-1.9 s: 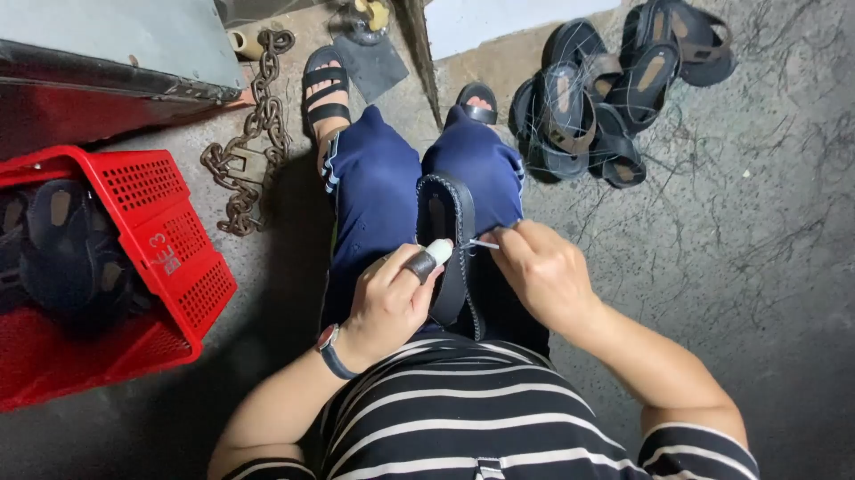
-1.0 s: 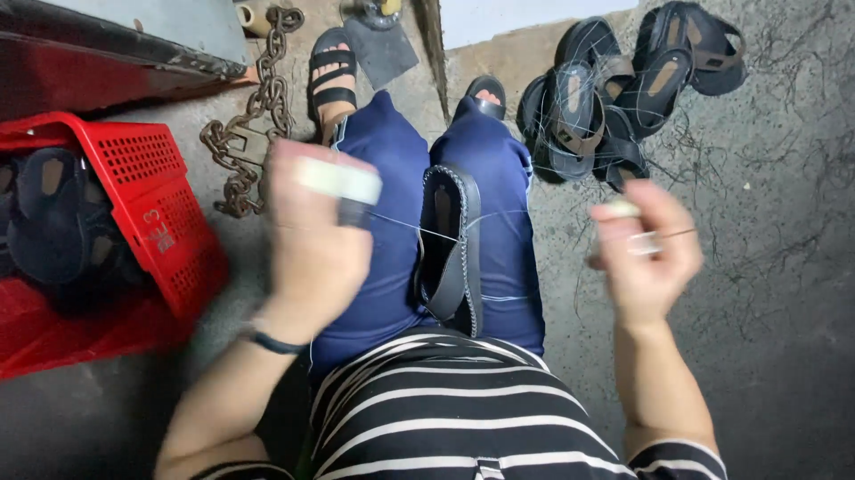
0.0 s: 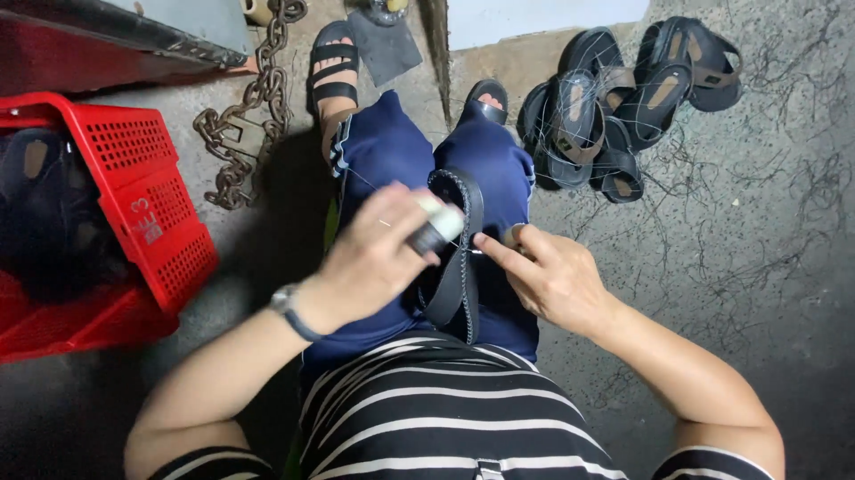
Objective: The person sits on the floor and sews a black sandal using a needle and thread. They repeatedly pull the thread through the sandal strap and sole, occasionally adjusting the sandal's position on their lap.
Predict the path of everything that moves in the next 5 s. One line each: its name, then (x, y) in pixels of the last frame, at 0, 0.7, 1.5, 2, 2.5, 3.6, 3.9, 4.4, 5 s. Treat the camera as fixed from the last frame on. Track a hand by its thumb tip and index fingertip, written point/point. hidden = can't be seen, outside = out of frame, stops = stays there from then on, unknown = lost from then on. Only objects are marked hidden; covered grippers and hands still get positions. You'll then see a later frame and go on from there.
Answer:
black sandal with stitched edge: (454, 256) (455, 252) (457, 257) (457, 261) (454, 263) (469, 266) stops
sewing awl needle: (486, 252) (477, 245) (499, 270) (514, 287) (557, 280) (521, 278) (527, 276) (521, 274) (538, 279)
thin pale thread: hidden (447, 252) (493, 252) (489, 269) (483, 257) (490, 266) (490, 267) (492, 269) (499, 274)
left hand: (450, 251)/(446, 228) (446, 267)/(432, 245) (453, 248)/(443, 256) (468, 281)/(456, 248) (436, 258)/(415, 272) (488, 277)/(466, 274) (480, 274)/(471, 262) (492, 278)/(475, 269) (489, 284)/(469, 281)
right hand: (510, 258)/(483, 240) (484, 256)/(479, 238) (568, 279)/(521, 250) (482, 298)/(486, 296) (529, 277)/(532, 273) (495, 270)/(491, 266) (500, 272)/(498, 270) (498, 272)/(496, 276) (514, 281)/(512, 280)

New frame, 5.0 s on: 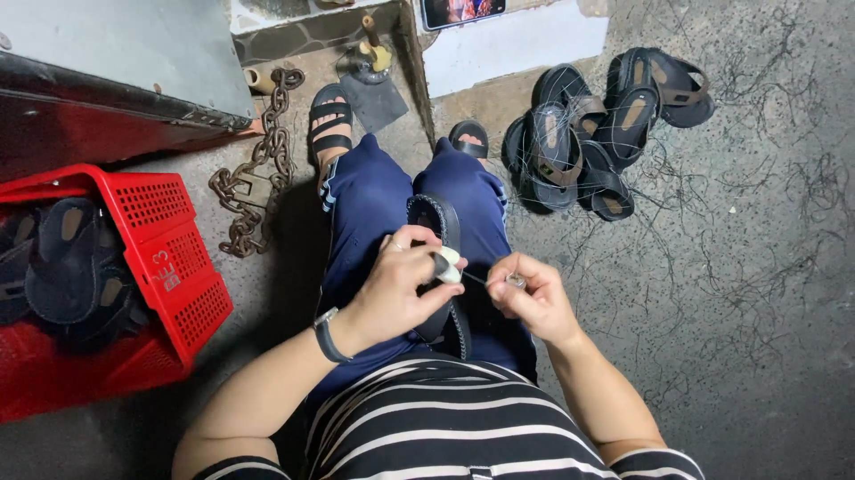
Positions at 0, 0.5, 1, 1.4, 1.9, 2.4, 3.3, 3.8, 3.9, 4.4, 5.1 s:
black sandal with stitched edge: (440, 273) (436, 266) (434, 269) (436, 272) (435, 265) (435, 265) (435, 265) (435, 265) (435, 265) (435, 265) (429, 258)
sewing awl needle: (513, 281) (487, 285) (549, 284) (544, 297) (567, 288) (566, 283) (524, 266) (473, 259) (473, 253) (456, 248) (450, 248)
thin pale thread: (474, 279) (472, 276) (470, 274) (475, 280) (467, 270) (470, 267) (432, 247) (415, 231) (414, 230) (391, 237) hidden
left hand: (464, 287)/(445, 285) (461, 288)/(451, 279) (422, 252)/(396, 267) (452, 262)/(427, 269) (394, 240)/(396, 242) (421, 251)/(405, 251) (399, 248)/(381, 186) (402, 186)/(387, 233) (413, 191)/(392, 231) (217, 198)/(216, 173) (443, 275)/(415, 265)
right hand: (491, 285)/(490, 285) (456, 290)/(454, 286) (532, 297)/(526, 297) (525, 314)/(519, 313) (557, 310)/(549, 310) (550, 302)/(543, 301) (491, 272)/(501, 226) (469, 235)/(444, 220) (463, 234)/(443, 222) (481, 246)/(457, 236) (464, 254)/(453, 241)

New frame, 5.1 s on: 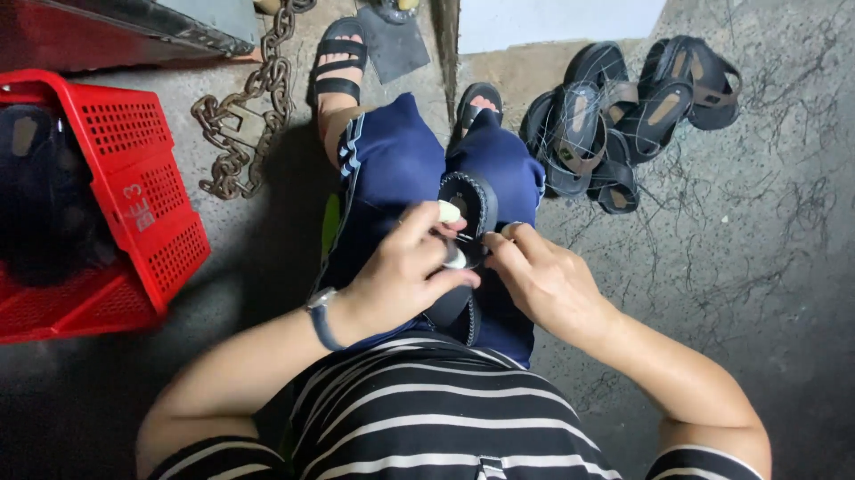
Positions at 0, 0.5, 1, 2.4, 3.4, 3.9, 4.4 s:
sewing awl needle: (484, 245) (483, 247) (484, 247) (488, 248) (512, 249) (493, 246) (483, 233)
thin pale thread: hidden hidden (462, 240) (398, 221) (415, 223) (425, 225) hidden
left hand: (477, 277)/(448, 262) (443, 258)/(467, 246) (459, 265)/(432, 266) (465, 253)/(464, 249) (489, 252)/(470, 251) (340, 193)/(348, 183) (476, 256)/(452, 233)
right hand: (498, 253)/(489, 239) (486, 255)/(491, 240) (499, 253)/(494, 244) (495, 258)/(491, 244) (528, 235)/(506, 236) (526, 254)/(499, 233) (498, 249)/(486, 229)

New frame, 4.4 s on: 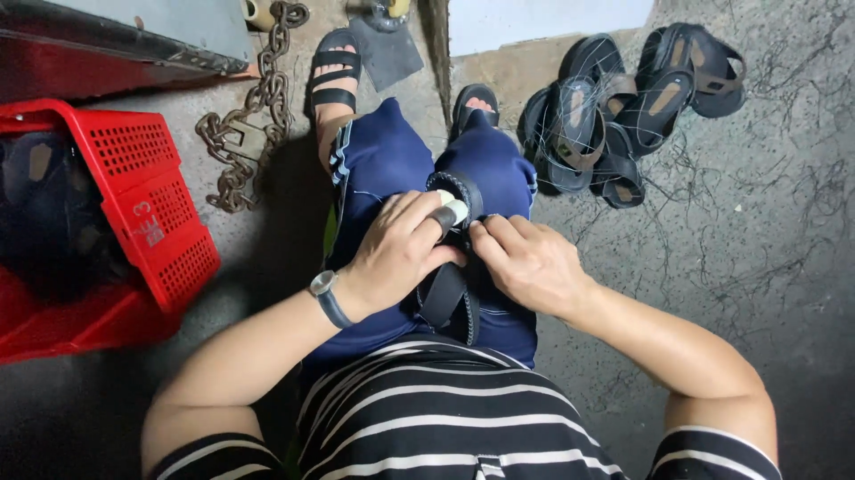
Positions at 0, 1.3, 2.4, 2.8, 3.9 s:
sewing awl needle: (472, 232) hidden (490, 255) (478, 240) (475, 233)
thin pale thread: hidden (517, 224) (470, 236) (454, 240) hidden
left hand: (465, 254)/(439, 233) (481, 246)/(462, 242) (481, 246)/(470, 227) (448, 249)/(443, 237) (450, 281)/(449, 273)
right hand: (487, 247)/(474, 228) (602, 235)/(566, 196) (491, 248)/(487, 262) (505, 249)/(490, 236) (490, 239)/(486, 236)

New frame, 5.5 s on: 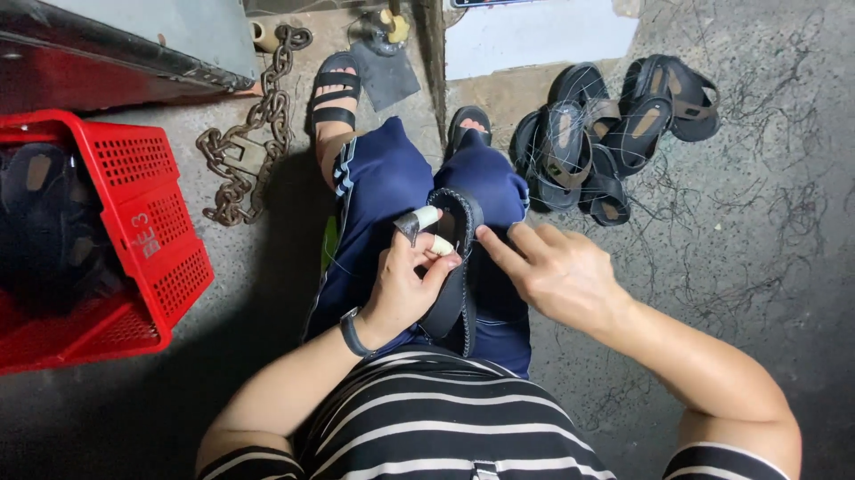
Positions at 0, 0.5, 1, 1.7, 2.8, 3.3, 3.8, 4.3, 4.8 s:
sewing awl needle: hidden (477, 242) (478, 245) (480, 243) hidden hidden (539, 227) (480, 236) (478, 235)
thin pale thread: hidden hidden (453, 243) (446, 250) hidden (513, 228) (504, 261) (456, 243) (455, 254)
left hand: (460, 253)/(445, 243) (452, 244)/(443, 236) (437, 237)/(430, 226) (430, 254)/(418, 262) (470, 248)/(464, 223) (483, 251)/(456, 253) (485, 256)/(465, 249) (465, 256)/(442, 244) (462, 248)/(439, 247)
right hand: (515, 255)/(483, 233) (483, 251)/(478, 236) (502, 254)/(481, 234) (485, 253)/(488, 241) (515, 252)/(485, 236) (578, 242)/(554, 200) (545, 245)/(539, 218) (514, 245)/(489, 232) (499, 248)/(477, 224)

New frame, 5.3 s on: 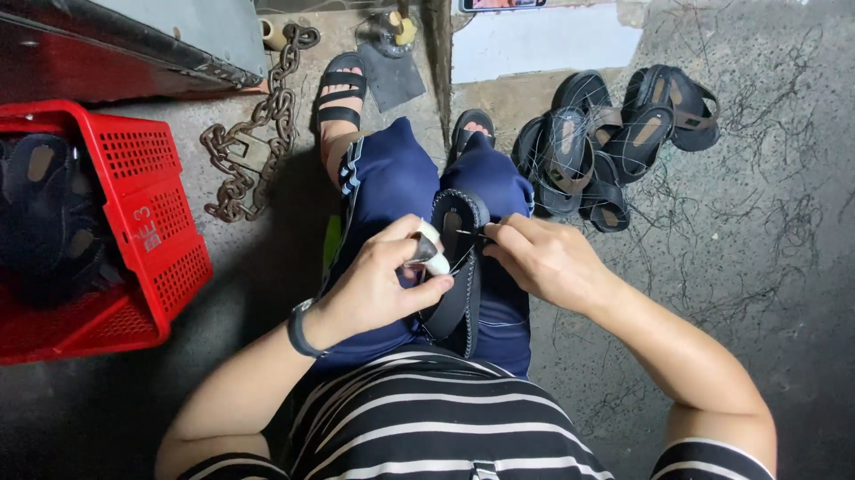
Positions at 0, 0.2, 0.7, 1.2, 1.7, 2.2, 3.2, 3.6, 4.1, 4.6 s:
sewing awl needle: (481, 235) (481, 235) (481, 236) (480, 240) (481, 238) (490, 238) (508, 239) (504, 245) (499, 254) (486, 243)
thin pale thread: (458, 264) hidden hidden hidden (463, 244) (473, 241) (491, 234) (482, 238) (469, 245) (463, 239)
left hand: (448, 284)/(440, 269) (438, 274)/(445, 259) (470, 265)/(440, 275) (469, 256)/(469, 251) (451, 237)/(451, 233) (467, 246)/(462, 235) (486, 255)/(470, 220) (482, 246)/(479, 227) (467, 262)/(457, 252) (474, 265)/(444, 245)
right hand: (496, 247)/(492, 236) (493, 246)/(491, 235) (494, 247)/(493, 234) (494, 249)/(492, 239) (495, 246)/(494, 239) (494, 243)/(488, 233) (505, 256)/(498, 224) (506, 250)/(494, 247) (523, 263)/(511, 247) (518, 251)/(489, 237)

